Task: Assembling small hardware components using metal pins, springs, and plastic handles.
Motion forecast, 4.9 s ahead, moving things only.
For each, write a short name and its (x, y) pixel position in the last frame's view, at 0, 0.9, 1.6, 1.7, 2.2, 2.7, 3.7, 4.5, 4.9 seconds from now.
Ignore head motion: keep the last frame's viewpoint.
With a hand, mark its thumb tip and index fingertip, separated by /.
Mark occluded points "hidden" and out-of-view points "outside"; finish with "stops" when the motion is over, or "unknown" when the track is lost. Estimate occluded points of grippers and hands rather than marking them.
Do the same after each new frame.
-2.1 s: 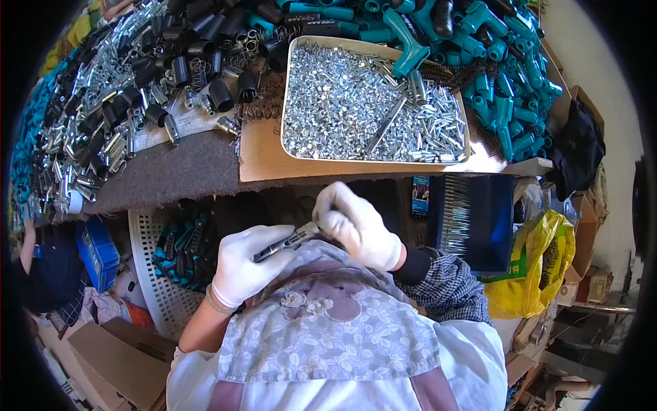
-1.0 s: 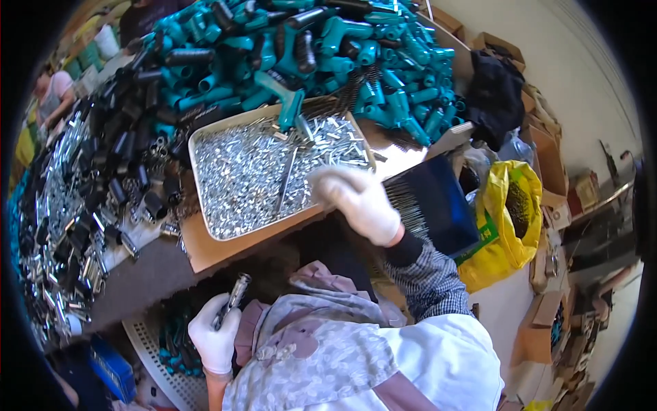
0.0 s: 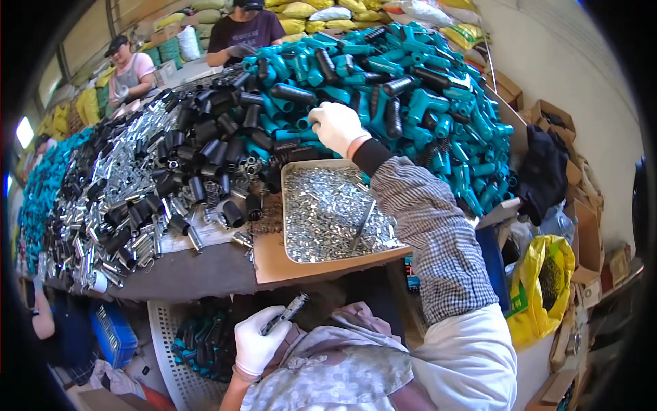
metal inner mechanism: (286, 312) (291, 318) (292, 315) (287, 316) (300, 331) (306, 325) (316, 313) hidden hidden
teal slotted plastic tube: hidden hidden (333, 178) (338, 189) (340, 311) (317, 339) (313, 317) (297, 326) (296, 328)
left hand: (285, 324)/(279, 310) (289, 329)/(285, 313) (290, 327)/(285, 311) (286, 327)/(281, 312) (307, 340)/(300, 322) (325, 355)/(320, 322) (315, 336)/(304, 307) (303, 338)/(296, 317) (302, 338)/(294, 317)
right hand: (314, 125)/(311, 122) (309, 127)/(308, 128) (332, 201)/(332, 176) (334, 208)/(332, 186) (354, 314)/(343, 301) (327, 334)/(315, 318) (317, 193)/(320, 191) (309, 312)/(306, 309) (303, 317)/(301, 313)

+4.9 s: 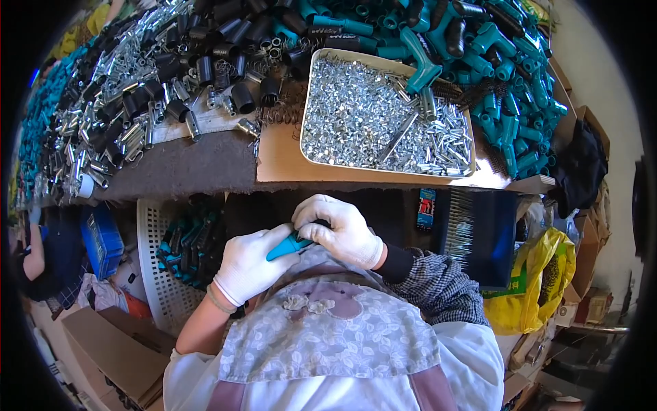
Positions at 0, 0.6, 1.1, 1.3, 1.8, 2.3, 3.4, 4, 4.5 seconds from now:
metal inner mechanism: hidden hidden (319, 243) (324, 239) (320, 235) (315, 229) hidden hidden (295, 208)
teal slotted plastic tube: (292, 245) (298, 255) (317, 241) (323, 238) (318, 235) (312, 230) (294, 231) (313, 227) (293, 209)
left hand: (296, 258)/(292, 230) (305, 268)/(303, 242) (302, 257)/(306, 231) (306, 258)/(310, 229) (303, 255)/(305, 225) (298, 253)/(299, 220) (295, 247)/(292, 187) (299, 250)/(297, 207) (288, 240)/(281, 209)
right hand: (303, 232)/(302, 227) (315, 257)/(318, 241) (334, 122)/(330, 117) (338, 82)/(334, 77) (361, 104)/(357, 104) (367, 102)/(365, 103) (312, 245)/(304, 215) (359, 127)/(362, 120) (364, 133)/(357, 127)

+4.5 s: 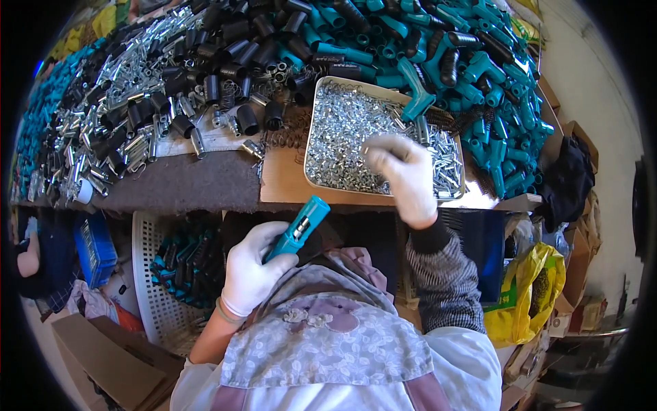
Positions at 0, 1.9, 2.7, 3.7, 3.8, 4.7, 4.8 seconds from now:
metal inner mechanism: (301, 228) (230, 282) (272, 292) hidden hidden hidden hidden
teal slotted plastic tube: (299, 229) (234, 227) (298, 240) (297, 255) (299, 260) (306, 257) (305, 257)
black grip sleeve: hidden (238, 169) (331, 188) (314, 245) (317, 249) (325, 245) (325, 245)
left hand: (293, 258)/(287, 228) (218, 244)/(236, 221) (284, 257)/(296, 237) (316, 266)/(315, 233) (318, 268)/(318, 234) (327, 267)/(325, 230) (327, 268)/(325, 231)
right hand: (369, 160)/(362, 154) (245, 155)/(239, 126) (339, 199)/(335, 160) (458, 146)/(456, 144) (456, 136)/(453, 133) (446, 146)/(446, 139) (453, 141)/(452, 135)

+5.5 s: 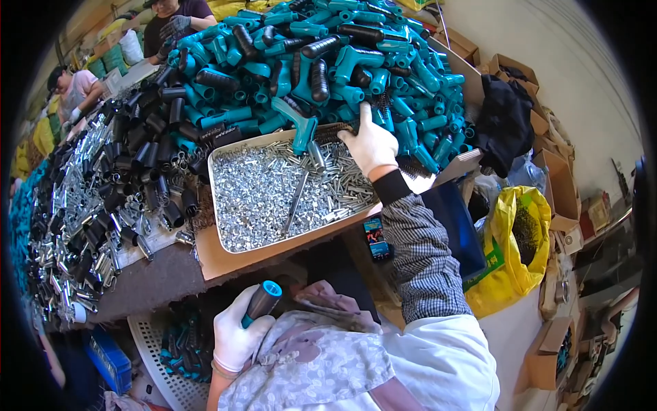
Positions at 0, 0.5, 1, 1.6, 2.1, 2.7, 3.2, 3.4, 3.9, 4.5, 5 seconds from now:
teal slotted plastic tube: (249, 317) (246, 318) (247, 318) (246, 319) (244, 320) (240, 316) (243, 317) (243, 314) (236, 316) (232, 319) (240, 322)
black grip sleeve: (263, 300) (259, 299) (260, 299) (259, 300) (258, 301) (254, 295) (256, 299) (252, 296) (246, 295) (244, 296) (256, 304)
dark coil spring: hidden hidden (331, 173) (345, 166) hidden hidden hidden hidden (255, 266) (255, 270) hidden
teal pistol-grip handle: hidden hidden hidden hidden hidden hidden hidden hidden hidden (289, 203) (271, 250)
left hand: (272, 319)/(258, 289) (268, 318)/(254, 288) (269, 318)/(254, 286) (268, 319)/(252, 289) (267, 319)/(251, 288) (265, 315)/(248, 282) (269, 314)/(248, 284) (269, 310)/(246, 281) (261, 314)/(236, 283) (257, 318)/(233, 284) (265, 323)/(246, 291)
right hand: (344, 134)/(368, 106) (333, 163)/(322, 125) (332, 179)/(338, 167) (340, 174)/(341, 165) (341, 157)/(340, 156) (268, 261)/(267, 260) (253, 283)/(256, 277) (249, 279)/(250, 264) (325, 46)/(325, 44) (295, 169)/(276, 182) (276, 228)/(260, 222)

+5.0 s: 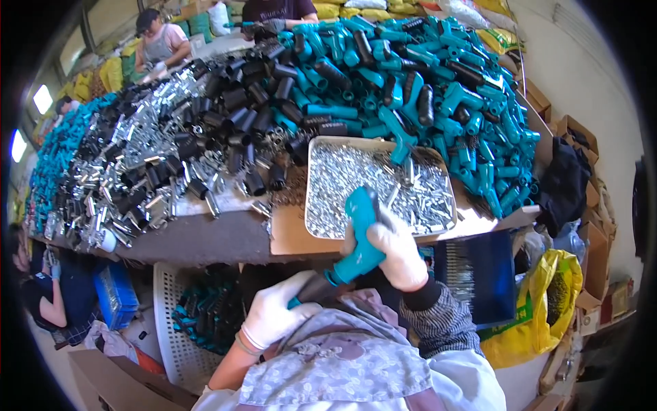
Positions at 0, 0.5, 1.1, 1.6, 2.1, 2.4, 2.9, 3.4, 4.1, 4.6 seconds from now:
metal inner mechanism: hidden hidden hidden (209, 248) (155, 218) (126, 245) (123, 250) (132, 253) (167, 272) (261, 243)
teal slotted plastic tube: (295, 302) (292, 312) hidden hidden (208, 255) (180, 269) (170, 265) (173, 274) (219, 284) (291, 270)
black grip sleeve: (316, 290) (315, 307) (315, 319) (312, 279) (242, 267) (210, 274) (197, 267) (203, 278) (249, 282) (314, 297)
teal pistol-grip handle: (362, 241) (357, 295) (368, 280) (361, 303) (310, 293) (267, 292) (273, 274) (265, 298) (313, 265) (338, 318)
left hand: (319, 310)/(311, 274) (315, 324)/(313, 296) (306, 330)/(315, 314) (278, 277)/(299, 259) (171, 219)/(190, 196) (134, 244)/(141, 230) (133, 242)/(138, 238) (140, 245)/(143, 239) (191, 261)/(190, 239) (275, 266)/(270, 239)
right hand: (378, 222)/(355, 214) (357, 306)/(337, 287) (355, 313)/(331, 309) (354, 288)/(318, 280) (316, 245)/(273, 269) (294, 294)/(275, 283) (302, 311)/(289, 305) (299, 311)/(274, 297) (276, 306)/(266, 270) (313, 292)/(289, 292)

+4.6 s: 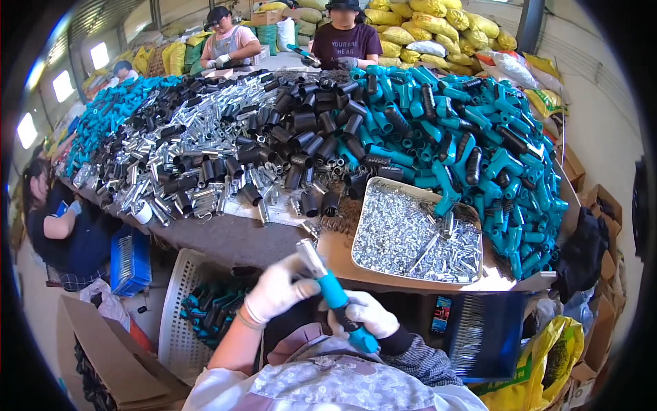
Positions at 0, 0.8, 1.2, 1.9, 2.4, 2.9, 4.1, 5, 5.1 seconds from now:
metal inner mechanism: (311, 258) (324, 302) (331, 296) (348, 281) (352, 282) hidden hidden hidden hidden
teal slotted plastic tube: (332, 289) (337, 316) (344, 307) (361, 299) (364, 297) hidden hidden hidden hidden
teal pistol-grip handle: (362, 340) (381, 333) (396, 316) (377, 331) (380, 331) (418, 322) stops
short metal nozzle insert: hidden hidden (307, 287) (338, 264) (341, 265) hidden hidden hidden hidden
shiny metal tube: hidden hidden hidden hidden (298, 220) (329, 304) (336, 308) stops
left hand: (319, 282)/(317, 257) (291, 217)/(292, 209) (303, 283)/(305, 273) (287, 203)/(288, 202) (289, 229)/(291, 228) (317, 301)/(317, 283) (328, 302)/(325, 294) (318, 319)/(328, 311) (320, 324)/(335, 317)
right hand: (349, 311)/(323, 308) (329, 326)/(318, 301) (330, 312)/(328, 288) (350, 296)/(340, 290) (350, 295)/(343, 295) (338, 322)/(338, 302) (337, 324)/(339, 301) (343, 330)/(336, 315) (344, 330)/(335, 314)

